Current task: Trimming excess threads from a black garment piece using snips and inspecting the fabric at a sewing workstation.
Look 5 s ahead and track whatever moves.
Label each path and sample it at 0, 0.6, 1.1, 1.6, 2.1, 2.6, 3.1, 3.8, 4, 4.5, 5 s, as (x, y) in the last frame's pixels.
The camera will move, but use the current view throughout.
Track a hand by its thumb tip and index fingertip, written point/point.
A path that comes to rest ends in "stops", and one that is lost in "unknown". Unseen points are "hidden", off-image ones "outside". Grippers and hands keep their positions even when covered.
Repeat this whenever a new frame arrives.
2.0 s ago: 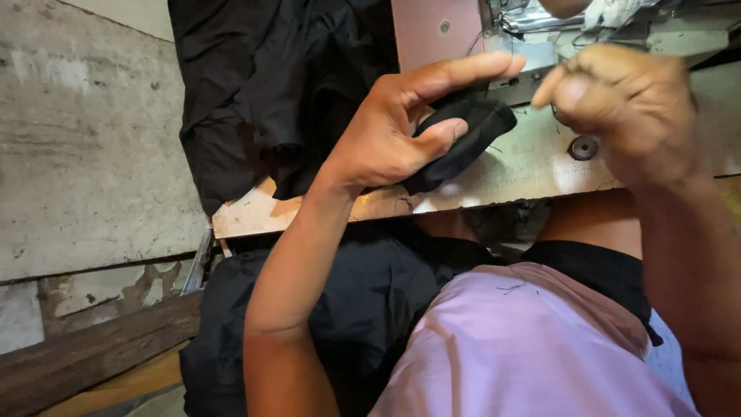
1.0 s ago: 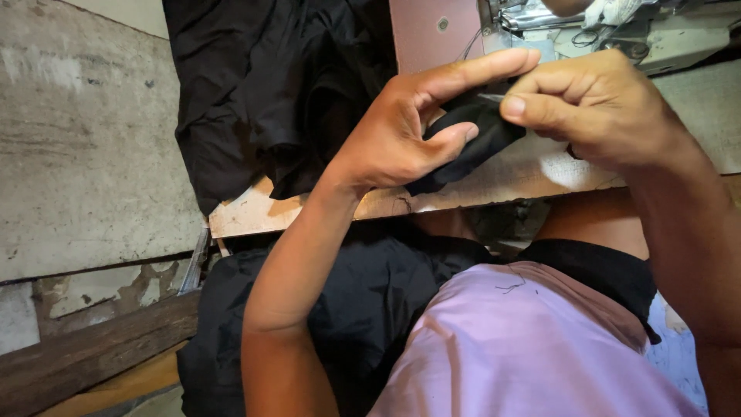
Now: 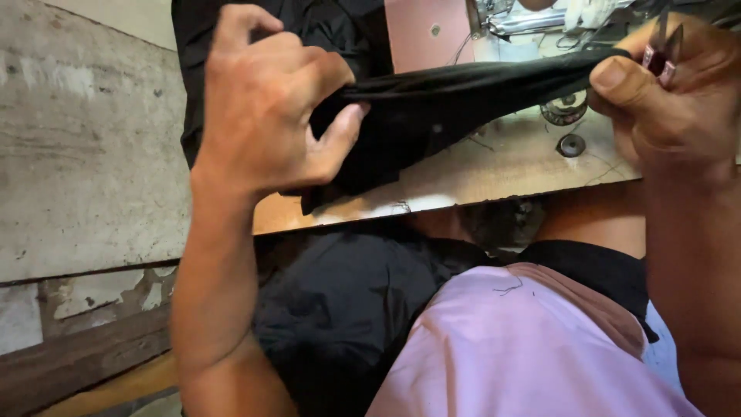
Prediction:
pink thread snips: (660, 58) (632, 69) (696, 42) outside (714, 54) (621, 67) (624, 64) (556, 105) (555, 104) (556, 95) (563, 91)
black garment: (417, 122) (379, 98) (466, 124) (444, 110) (477, 123) (478, 140) (473, 141) (461, 140) (460, 145) (468, 147) (471, 145)
left hand: (362, 106)/(340, 88) (256, 48)/(251, 22) (448, 127)/(425, 134) (399, 38)/(387, 62) (461, 47)/(450, 60) (504, 80)/(498, 82) (502, 73)/(476, 97) (494, 59)/(499, 66) (498, 68)/(505, 67) (503, 72)/(510, 67) (506, 79)/(508, 75)
right hand: (600, 66)/(628, 74) (572, 92)/(596, 82) (600, 59)/(588, 59) outside/(672, 6) (673, 9)/(642, 8) (555, 34)/(557, 58) (556, 38)/(558, 54) (529, 101)/(532, 83) (527, 104)/(534, 98) (531, 90)/(536, 98) (537, 79)/(538, 93)

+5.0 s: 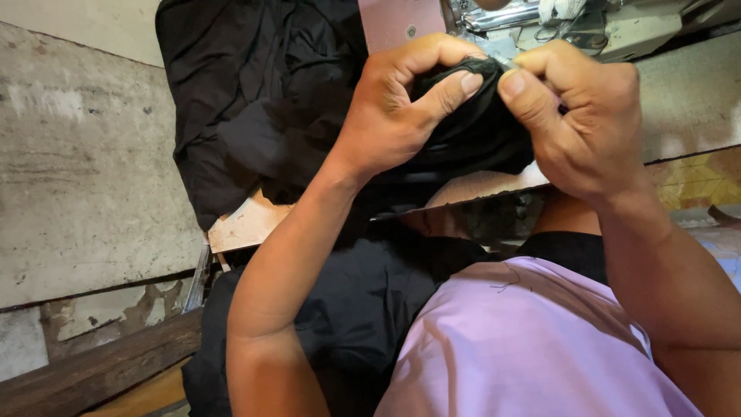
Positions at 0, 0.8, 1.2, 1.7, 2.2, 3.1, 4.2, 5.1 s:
pink thread snips: (541, 84) (552, 76) (603, 46) (584, 64) (612, 63) (661, 61) hidden (606, 30)
black garment: (452, 145) (436, 131) (450, 120) (457, 116) (438, 137) (403, 130) (428, 126) (448, 147)
left hand: (478, 77)/(481, 72) (440, 48)/(447, 55) (451, 22)/(459, 37) (455, 26)/(465, 38) (373, 97)/(363, 81) (341, 72)/(346, 52) (426, 65)/(432, 50) (480, 77)/(487, 67)
right hand: (512, 74)/(516, 87) (500, 62)/(506, 55) (544, 29)/(552, 42) (525, 47)/(526, 36) unknown

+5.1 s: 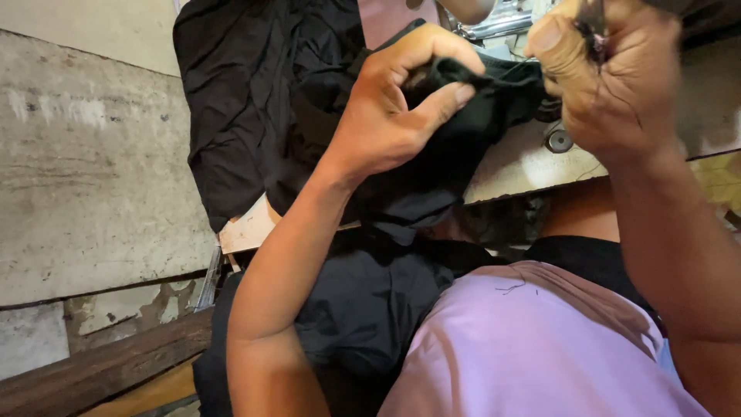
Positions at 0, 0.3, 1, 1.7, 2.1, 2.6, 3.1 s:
pink thread snips: (595, 37) (565, 43) (509, 85) (509, 88) (520, 90) (506, 121) (470, 189)
black garment: (440, 151) (438, 163) (437, 160) (430, 161) (430, 165) (430, 178) (412, 168)
left hand: (469, 84)/(475, 75) (438, 115)/(507, 99) (464, 108)/(493, 33) (448, 104)/(483, 31) (447, 118)/(493, 36) (442, 110)/(473, 30) (389, 130)/(388, 120)
right hand: (540, 16)/(539, 52) (514, 23)/(529, 60) (498, 89)/(504, 62) (496, 92)/(503, 75) (492, 95)/(503, 70) (475, 123)/(489, 123) (449, 184)/(450, 180)

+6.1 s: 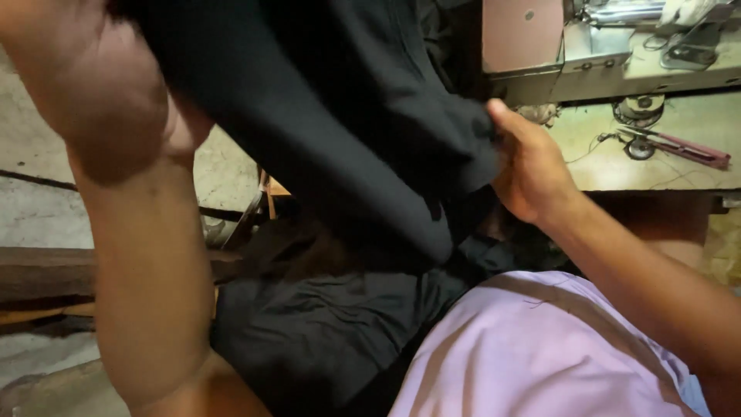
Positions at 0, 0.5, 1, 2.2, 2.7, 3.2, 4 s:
black garment: (347, 116) (446, 161) (443, 123) (454, 130) (459, 146) (478, 134) (474, 127)
right hand: (495, 111)/(467, 113) (568, 61)/outside (517, 146)/(498, 118) (613, 56)/(599, 72) outside (676, 110)/(696, 81) (653, 68)/(655, 70)

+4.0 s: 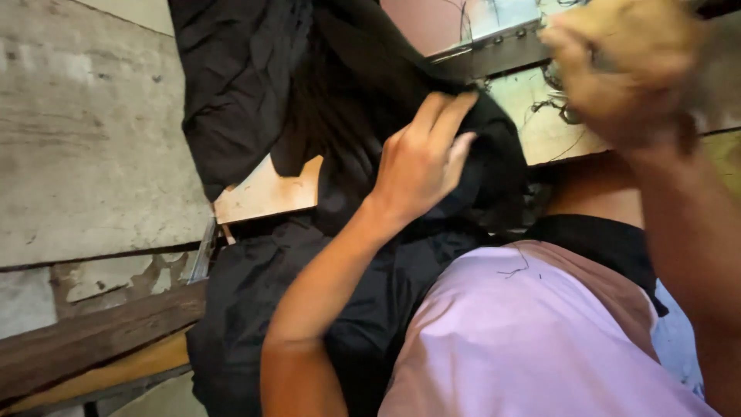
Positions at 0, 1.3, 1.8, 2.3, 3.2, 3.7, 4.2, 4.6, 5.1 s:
black garment: (388, 127) (379, 144) (252, 219) (305, 317) (344, 276) stops
black garment: hidden hidden hidden hidden hidden (280, 67) (217, 71) (236, 90) (267, 176)
left hand: (468, 136)/(473, 103) (448, 155)/(467, 151) (122, 413)/(117, 414) outside (251, 133)/(258, 133) outside (99, 17)/(83, 0) outside (43, 144)/(49, 153)
right hand: (562, 28)/(563, 31) (687, 41)/(666, 68) (388, 202)/(358, 180) (416, 244)/(386, 243) (436, 152)/(435, 151) (432, 141)/(430, 135) (452, 124)/(451, 123) (305, 170)/(289, 130) (417, 231)/(406, 198)

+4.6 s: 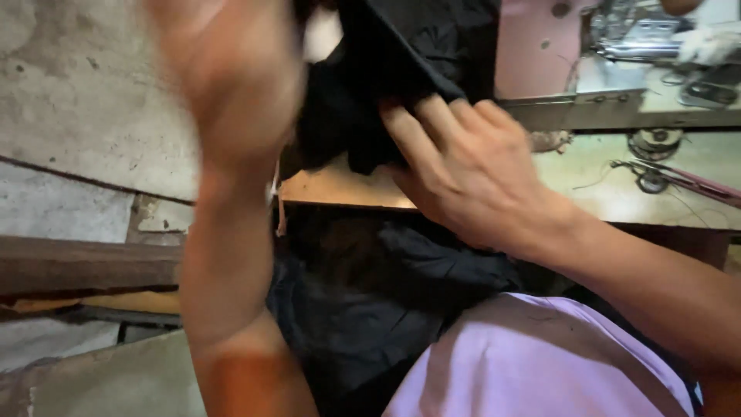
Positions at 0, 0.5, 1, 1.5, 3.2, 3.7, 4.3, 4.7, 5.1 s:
black garment: (365, 87) (358, 163) (367, 170) (385, 168) hidden hidden (457, 154) (449, 174) (436, 163)
left hand: (147, 68)/(109, 41) (246, 88)/(247, 96) (495, 256)/(510, 261) (463, 208)/(451, 182) unknown
right hand: (396, 162)/(396, 127) (475, 240)/(468, 213) (480, 181)/(474, 159) (525, 165)/(514, 136) unknown

